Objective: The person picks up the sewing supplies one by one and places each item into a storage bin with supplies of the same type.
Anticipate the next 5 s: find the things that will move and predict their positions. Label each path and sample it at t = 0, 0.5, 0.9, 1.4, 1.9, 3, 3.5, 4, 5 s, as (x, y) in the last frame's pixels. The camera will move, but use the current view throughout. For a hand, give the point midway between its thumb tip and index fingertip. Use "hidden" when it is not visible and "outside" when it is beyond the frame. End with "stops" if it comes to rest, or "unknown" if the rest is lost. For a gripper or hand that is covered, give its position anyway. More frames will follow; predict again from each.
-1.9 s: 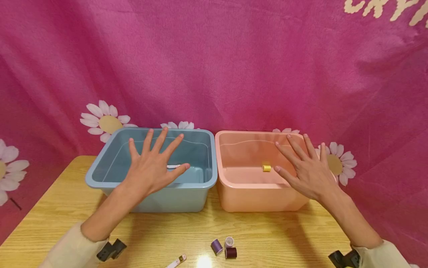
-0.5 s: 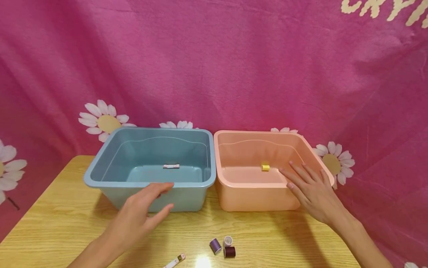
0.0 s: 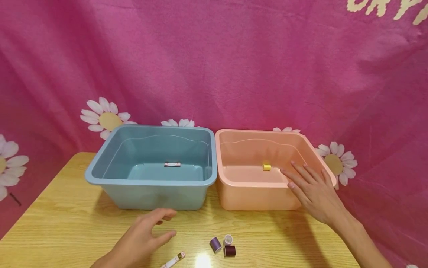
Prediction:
white nail clipper with brown decoration: (173, 261) (173, 261) (173, 261) (175, 259) (173, 259) (172, 236) (161, 203) (160, 166) (173, 151)
left hand: (182, 219) (183, 234) (184, 247) (184, 252) (181, 255) (183, 233) (170, 201) (168, 167) (179, 152)

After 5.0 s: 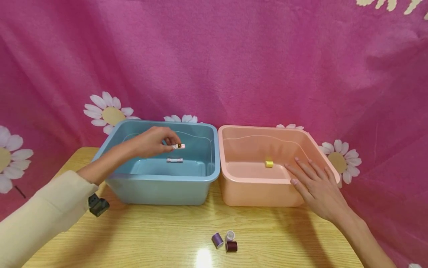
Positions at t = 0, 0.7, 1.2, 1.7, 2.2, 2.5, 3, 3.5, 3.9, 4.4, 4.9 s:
white nail clipper with brown decoration: (177, 147) (175, 156) (174, 161) (174, 161) (174, 173) stops
left hand: (182, 148) (180, 158) (179, 161) (179, 161) (180, 161) (181, 158) (190, 150) (184, 158) (175, 170) (170, 176) (170, 176)
right hand: (288, 171) (288, 172) (288, 171) (288, 172) (288, 171) (288, 171) (287, 171) (287, 172) (287, 171) (288, 171) (274, 191)

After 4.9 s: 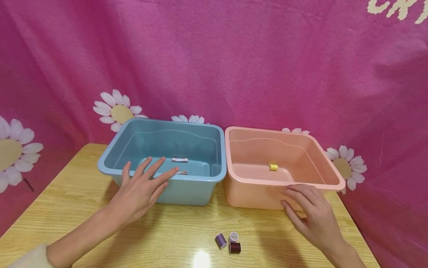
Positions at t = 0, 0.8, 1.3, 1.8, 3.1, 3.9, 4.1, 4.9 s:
dark maroon thread spool: (235, 248) (235, 248) (234, 249) (234, 250) (261, 205) (274, 167) (276, 163) (269, 169)
right hand: (281, 194) (236, 239) (238, 243) (235, 245) (262, 203) (275, 168) (276, 164) (270, 170)

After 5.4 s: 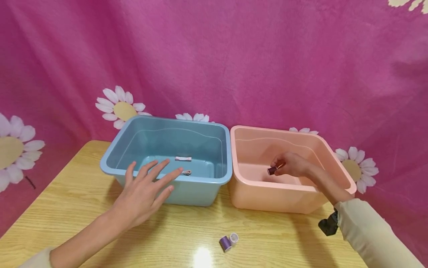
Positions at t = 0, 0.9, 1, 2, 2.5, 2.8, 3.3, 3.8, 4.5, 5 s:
dark maroon thread spool: (272, 170) (259, 180) stops
white thread spool: (233, 238) (233, 238) (233, 238) (233, 238) (233, 238) (233, 238) (233, 238) (235, 239) (235, 236) (244, 226)
right hand: (272, 170) (270, 165) (271, 161) (265, 185) (247, 219) (238, 227) (233, 234) (232, 235) (233, 233) (243, 223)

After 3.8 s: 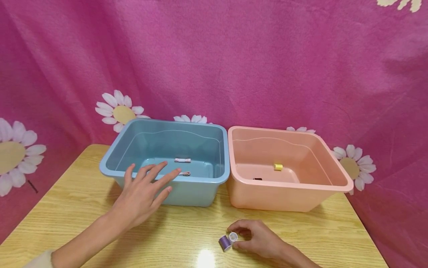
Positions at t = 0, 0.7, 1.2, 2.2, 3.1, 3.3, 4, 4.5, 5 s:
white thread spool: (233, 237) (234, 235) (243, 225) (269, 180) (277, 158) (276, 160) (272, 165) (273, 169) (269, 179)
right hand: (231, 234) (232, 233) (241, 222) (268, 180) (276, 159) (275, 161) (272, 167) stops

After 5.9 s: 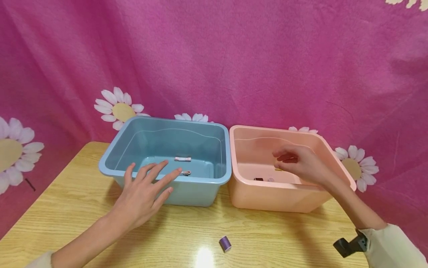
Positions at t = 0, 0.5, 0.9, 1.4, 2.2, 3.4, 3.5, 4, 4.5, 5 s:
purple thread spool: (225, 243) (225, 243) (225, 243) (225, 243) (225, 243) (226, 245) (227, 245) (233, 237) (247, 218) (276, 177)
right hand: (274, 161) (272, 185) (258, 207) (239, 222) (226, 237) (225, 243) (226, 242) (231, 234) (244, 214) (275, 177)

